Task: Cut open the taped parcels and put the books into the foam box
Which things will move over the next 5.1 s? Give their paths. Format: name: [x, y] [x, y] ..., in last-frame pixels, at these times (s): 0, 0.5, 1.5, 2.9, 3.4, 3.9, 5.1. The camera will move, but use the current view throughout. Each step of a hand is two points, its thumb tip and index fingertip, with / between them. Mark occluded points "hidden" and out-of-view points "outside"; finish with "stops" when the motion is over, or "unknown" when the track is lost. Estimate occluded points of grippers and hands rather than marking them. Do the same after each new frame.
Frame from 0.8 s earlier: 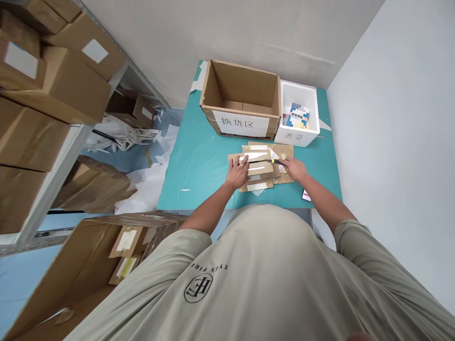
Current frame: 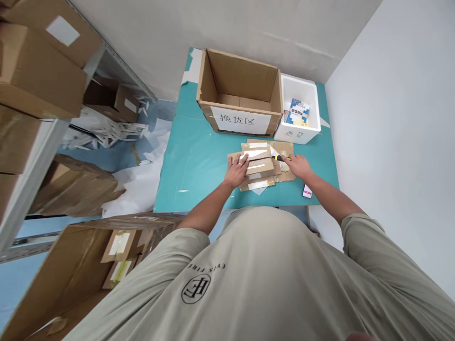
yellow and black utility knife: [282, 158] [282, 159] [286, 158] [290, 173] [289, 176] [301, 187] [283, 193]
left hand: [248, 178]/[252, 161] [253, 160]/[254, 162] [252, 158]/[256, 156] [260, 180]/[262, 172] [258, 177]/[260, 174] [247, 179]/[251, 177] [245, 176]/[241, 172]
right hand: [289, 163]/[281, 156] [289, 165]/[281, 157] [290, 163]/[285, 156] [286, 176]/[282, 171] [286, 177]/[282, 172] [298, 187]/[297, 182] [284, 198]/[282, 193]

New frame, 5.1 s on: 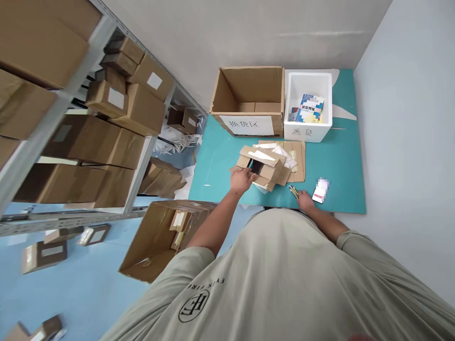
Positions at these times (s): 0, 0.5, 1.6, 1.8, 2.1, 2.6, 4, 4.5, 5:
small taped cardboard parcel: [260, 169] [261, 166] [263, 164] [266, 163] [269, 161] [273, 158] [302, 157] [296, 158] [278, 162]
paperback book with orange and white cover: hidden hidden [273, 162] [273, 162] hidden hidden [271, 157] [267, 157] [228, 159]
white foam wrapping sheet: [262, 187] [262, 187] [262, 187] [262, 187] [262, 187] [262, 187] [259, 175] [267, 180] [226, 177]
left hand: [253, 174]/[251, 171] [253, 167]/[246, 155] [248, 160]/[246, 162] [247, 161]/[247, 163] [248, 164]/[248, 165] [254, 149]/[248, 151] [269, 159]/[269, 160] [271, 160]/[267, 159] [222, 156]/[219, 158]
right hand: [297, 200]/[296, 194] [271, 178]/[264, 174] [282, 182]/[278, 179] [283, 174]/[279, 172] [296, 164]/[294, 163] [303, 151]/[306, 144] [330, 174]/[333, 172] [325, 168]/[327, 166] [292, 159]/[297, 153]

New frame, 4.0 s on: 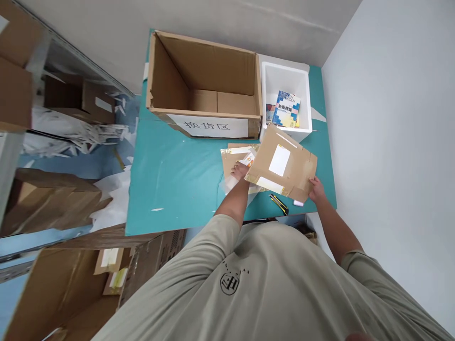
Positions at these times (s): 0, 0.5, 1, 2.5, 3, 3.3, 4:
small taped cardboard parcel: [282, 164] [276, 166] [255, 170] [248, 183] stops
paperback book with orange and white cover: [245, 163] [240, 164] [190, 174] [277, 164] [266, 165] [262, 165] [275, 159]
white foam wrapping sheet: [233, 186] [244, 191] [190, 197] hidden hidden [90, 223] hidden
left hand: [242, 165]/[242, 165] [246, 166]/[240, 166] [180, 170]/[175, 172] unknown
right hand: [308, 178]/[310, 176] [303, 173]/[304, 170] [269, 165]/[273, 156] [281, 174]/[281, 165] [271, 174]/[273, 166] [268, 175]/[269, 164] [282, 167]/[278, 158]

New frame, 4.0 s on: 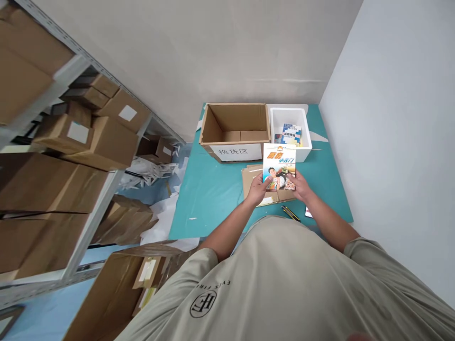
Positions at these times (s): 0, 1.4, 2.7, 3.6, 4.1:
paperback book with orange and white cover: [279, 167] [276, 165] [268, 162] [276, 164] [276, 166]
right hand: [285, 173]/[283, 168] [289, 167]/[277, 168] [285, 170]/[280, 164] [288, 167]/[273, 169] [285, 170]/[275, 168]

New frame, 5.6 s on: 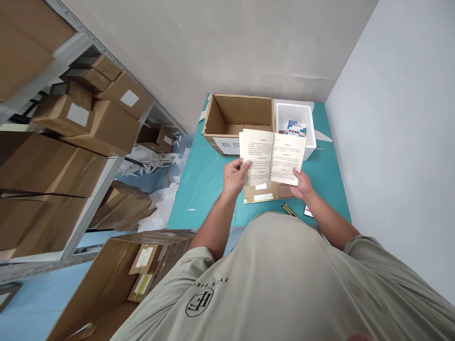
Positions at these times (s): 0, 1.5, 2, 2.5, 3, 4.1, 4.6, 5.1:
small taped cardboard parcel: [269, 192] [269, 192] [269, 192] [269, 192] [269, 192] [269, 192] [269, 192] [268, 178]
paperback book with orange and white cover: [272, 158] [273, 161] [272, 161] [269, 163] [259, 166] [298, 134] [287, 135] [287, 135]
flattened brown cardboard: hidden hidden hidden hidden hidden [245, 171] [245, 171] [268, 181]
left hand: [254, 159]/[250, 167] [247, 160]/[241, 169] [246, 161]/[241, 170] [241, 165]/[237, 173] [227, 169]/[228, 173] [258, 188]/[252, 182] [251, 191]/[243, 191] [256, 191]/[248, 188]
right hand: [289, 168]/[285, 163] [293, 168]/[286, 164] [293, 170]/[287, 166] [289, 172]/[283, 167] [276, 176]/[273, 170] [306, 139]/[311, 138] [293, 185]/[296, 182] [287, 191]/[290, 192]

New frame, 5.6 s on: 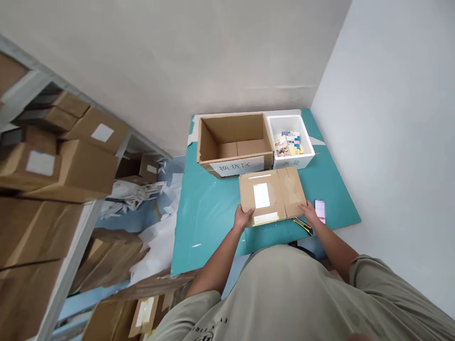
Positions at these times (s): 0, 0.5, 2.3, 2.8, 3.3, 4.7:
small taped cardboard parcel: [272, 195] [316, 199] [364, 324] [364, 324] hidden hidden
flattened brown cardboard: [272, 197] [328, 212] hidden hidden hidden hidden
left hand: [256, 207]/[247, 205] [290, 202]/[283, 194] [294, 254]/[284, 235] [259, 232]/[250, 222] [250, 245]/[247, 243] unknown
right hand: [297, 202]/[300, 202] [342, 232]/[342, 223] unknown

